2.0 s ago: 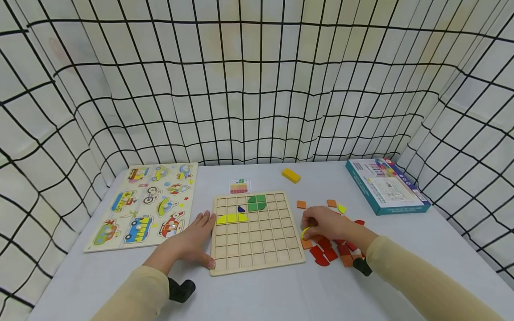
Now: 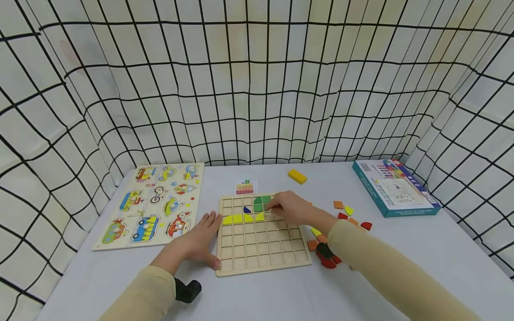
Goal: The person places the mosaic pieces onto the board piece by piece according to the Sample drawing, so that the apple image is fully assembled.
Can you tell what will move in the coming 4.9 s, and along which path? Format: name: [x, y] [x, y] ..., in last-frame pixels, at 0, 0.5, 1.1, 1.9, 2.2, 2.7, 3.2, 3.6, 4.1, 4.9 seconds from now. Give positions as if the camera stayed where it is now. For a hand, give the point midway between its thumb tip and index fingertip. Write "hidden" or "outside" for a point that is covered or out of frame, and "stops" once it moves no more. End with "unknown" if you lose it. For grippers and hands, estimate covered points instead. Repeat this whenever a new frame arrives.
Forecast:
yellow mosaic tile: [316, 231] [316, 231] [316, 230] [273, 215] stops
yellow quarter-circle tile: [349, 210] [349, 210] [349, 210] [349, 210] [349, 210] [349, 210] [349, 210] [348, 210] [348, 209] [321, 199]
right hand: [260, 212] [302, 226] [305, 230] [265, 211] [261, 211] [259, 213] [267, 210] [313, 199] [335, 210] [310, 198]

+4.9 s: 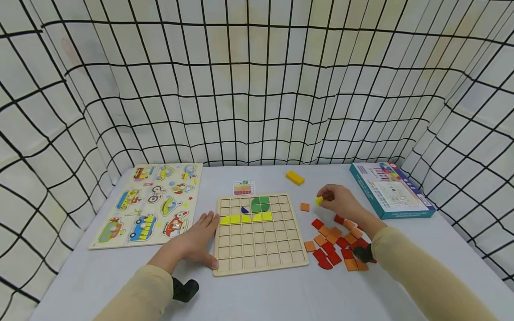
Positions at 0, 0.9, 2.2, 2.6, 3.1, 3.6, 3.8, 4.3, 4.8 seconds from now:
yellow quarter-circle tile: [319, 201] [280, 213] [276, 216] stops
orange square tile: [324, 230] [324, 230] [324, 230] [324, 230] [324, 230] [324, 230] [324, 230] [324, 231] [308, 219]
right hand: [308, 200] [268, 210] [266, 214] [277, 209] [307, 209] [309, 222] [307, 222] [312, 230] [298, 217]

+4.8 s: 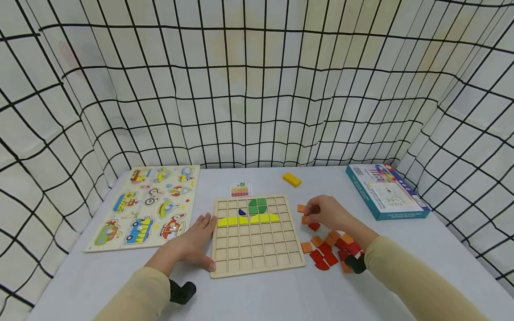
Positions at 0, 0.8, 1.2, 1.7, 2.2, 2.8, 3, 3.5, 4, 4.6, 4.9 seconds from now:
orange square tile: [305, 220] [276, 226] stops
orange square tile: [316, 241] [316, 241] [316, 241] [316, 241] [316, 241] [313, 237] [296, 231] [279, 236] stops
right hand: [295, 218] [266, 222] [264, 224] [282, 218] [303, 238] [301, 233] [287, 229] [269, 231] [269, 233] [283, 229] [294, 241]

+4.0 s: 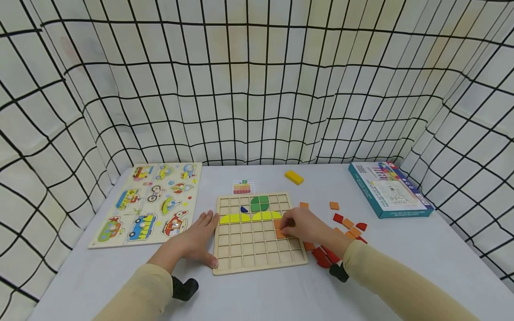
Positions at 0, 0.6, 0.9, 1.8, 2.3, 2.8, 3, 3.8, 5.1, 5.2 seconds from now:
orange square tile: [309, 245] [309, 245] [309, 245] [307, 237] [275, 224] [268, 224] stops
right hand: [271, 231] [285, 227] [296, 239] [296, 234] [265, 221] [257, 221] [258, 222] [262, 220] [324, 231] [324, 230]

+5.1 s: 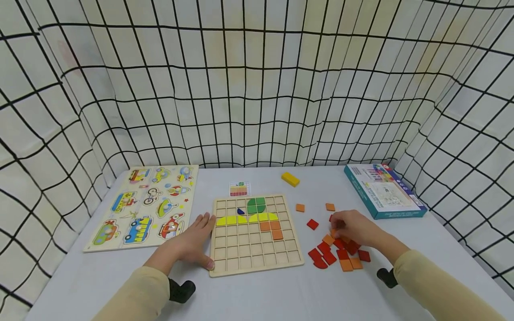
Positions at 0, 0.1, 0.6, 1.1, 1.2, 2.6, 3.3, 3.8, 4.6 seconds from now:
orange square tile: [333, 232] [333, 231] [282, 230] [267, 236] stops
orange square tile: [343, 224] [343, 224] [343, 224] [343, 224] [343, 224] hidden [342, 225] [296, 219] [254, 227]
right hand: [320, 232] [320, 231] [275, 227] [256, 232] [256, 233] [325, 217] [329, 225] [285, 219] [243, 225]

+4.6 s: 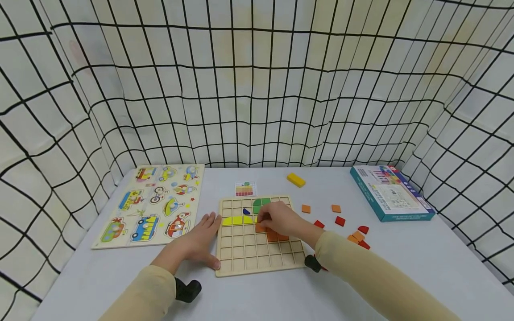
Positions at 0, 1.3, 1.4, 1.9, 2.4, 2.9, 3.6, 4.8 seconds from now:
orange square tile: hidden hidden hidden [305, 209] [290, 214] [261, 236] stops
right hand: [249, 225] [289, 204] [292, 205] [295, 209] [280, 212] [250, 231] [250, 236] [315, 204]

